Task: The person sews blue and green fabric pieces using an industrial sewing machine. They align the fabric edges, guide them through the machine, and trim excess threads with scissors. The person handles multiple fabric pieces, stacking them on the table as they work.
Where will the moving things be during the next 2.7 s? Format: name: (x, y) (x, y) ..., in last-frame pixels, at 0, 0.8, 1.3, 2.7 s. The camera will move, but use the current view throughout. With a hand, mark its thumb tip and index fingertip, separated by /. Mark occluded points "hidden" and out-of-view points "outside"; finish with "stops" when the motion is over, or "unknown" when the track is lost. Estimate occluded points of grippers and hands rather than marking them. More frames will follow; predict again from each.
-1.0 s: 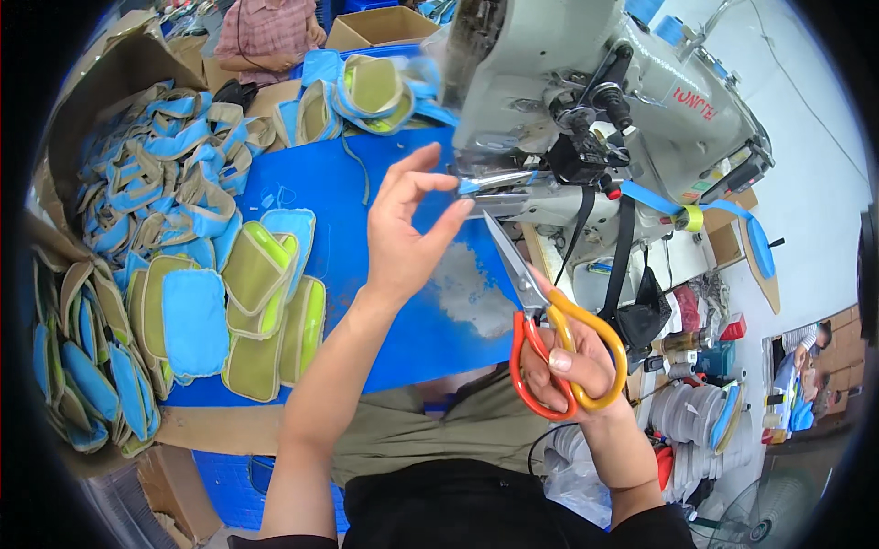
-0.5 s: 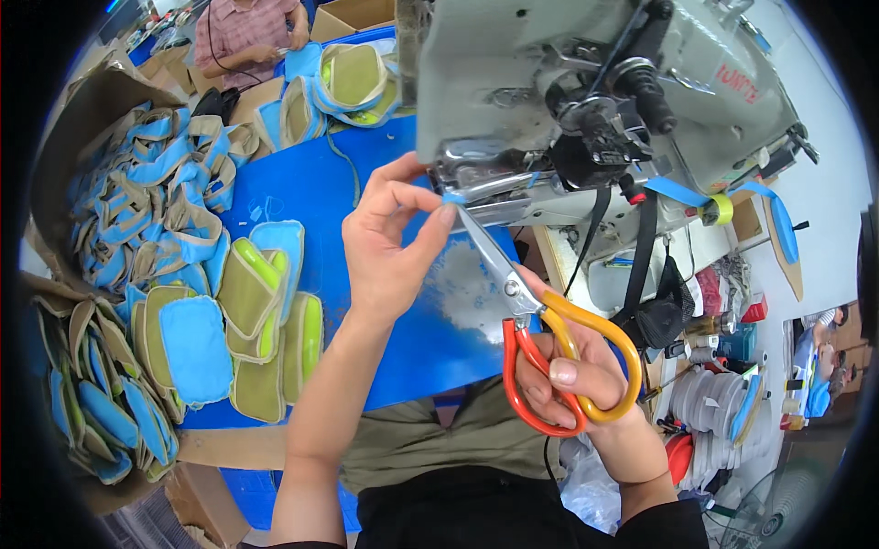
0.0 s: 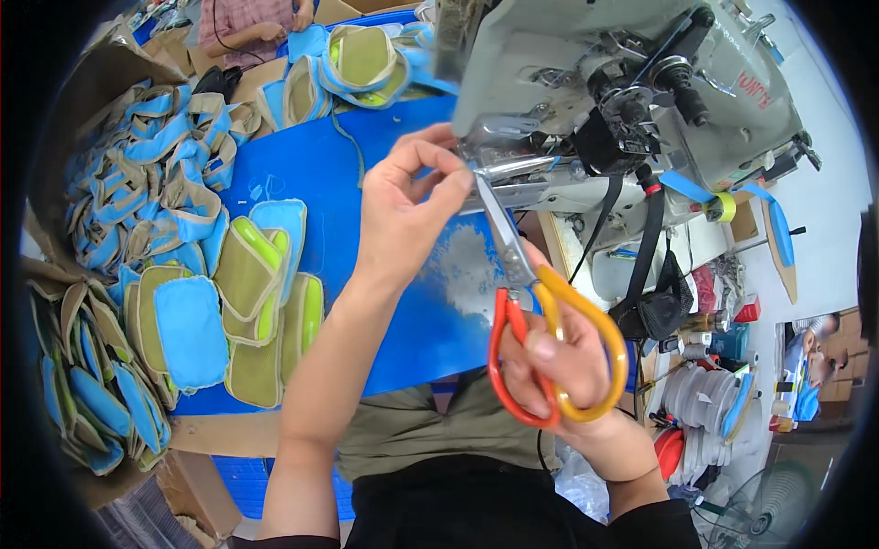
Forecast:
scissors with red and yellow handles: (526, 281) (492, 290) (503, 304) (494, 315)
left hand: (468, 178)/(459, 170) (465, 179)/(455, 170) (474, 178)/(461, 176) (415, 422)/(407, 413)
right hand: (527, 339)/(516, 251) (490, 337)/(491, 265) (500, 364)/(496, 290) (407, 379)/(394, 332)

